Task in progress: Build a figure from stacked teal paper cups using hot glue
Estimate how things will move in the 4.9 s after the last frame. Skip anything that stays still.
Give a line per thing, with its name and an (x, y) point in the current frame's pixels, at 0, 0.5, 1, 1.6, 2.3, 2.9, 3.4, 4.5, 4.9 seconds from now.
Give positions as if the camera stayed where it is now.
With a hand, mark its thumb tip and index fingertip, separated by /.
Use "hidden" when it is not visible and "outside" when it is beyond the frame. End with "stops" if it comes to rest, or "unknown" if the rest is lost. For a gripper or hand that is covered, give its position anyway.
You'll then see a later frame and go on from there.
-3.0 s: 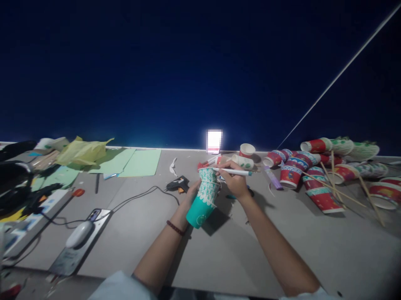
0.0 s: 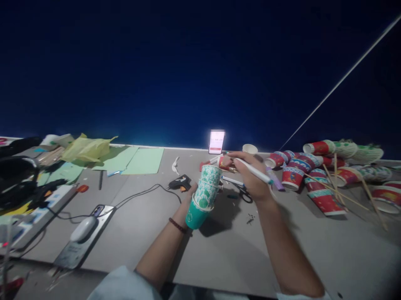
teal and white stacked paper cup figure: (204, 197) (205, 195) (206, 194) (215, 193) (218, 185) (220, 179) (217, 178) (213, 180) (210, 179)
white marker with teal ends: (254, 171) (243, 164) (242, 165) (235, 166) (236, 162) (238, 162) (239, 160) (241, 204) (241, 197)
left hand: (198, 181)/(213, 181) (199, 181)/(212, 182) (199, 180)/(211, 182) (211, 185)/(214, 173) (213, 184)/(221, 180) (213, 180)/(221, 180) (209, 180)/(216, 178) (201, 175)/(216, 178) (199, 178)/(217, 177)
right hand: (234, 161)/(227, 157) (229, 160)/(222, 157) (228, 161)/(224, 161) (220, 167)/(224, 159) (231, 159)/(227, 157) (226, 162)/(227, 154) (231, 161)/(231, 150) (238, 201)/(235, 195) (228, 195)/(231, 187)

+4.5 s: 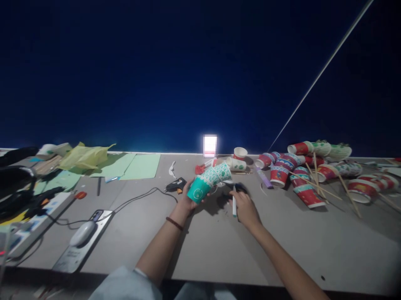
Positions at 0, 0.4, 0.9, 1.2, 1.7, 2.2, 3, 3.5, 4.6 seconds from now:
teal and white stacked paper cup figure: (207, 181) (205, 179) (208, 179) (212, 181) (214, 184) (213, 182) (210, 178) (215, 184) (198, 170)
white marker with teal ends: (234, 203) (232, 195) (232, 199) (236, 198) (237, 197) (238, 196) (235, 194) (237, 194) (234, 198)
left hand: (196, 177)/(210, 179) (193, 179)/(210, 178) (198, 180)/(212, 183) (200, 181)/(212, 183) (204, 183)/(212, 185) (202, 181)/(212, 181) (200, 179)/(212, 179) (204, 184)/(210, 183) (187, 173)/(203, 173)
right hand: (231, 200)/(228, 195) (221, 194)/(223, 186) (218, 195)/(221, 188) (223, 192)/(224, 189) (223, 192)/(226, 188) (225, 192)/(226, 188) (230, 189)/(229, 188) (231, 186)/(223, 189) (228, 193)/(224, 198)

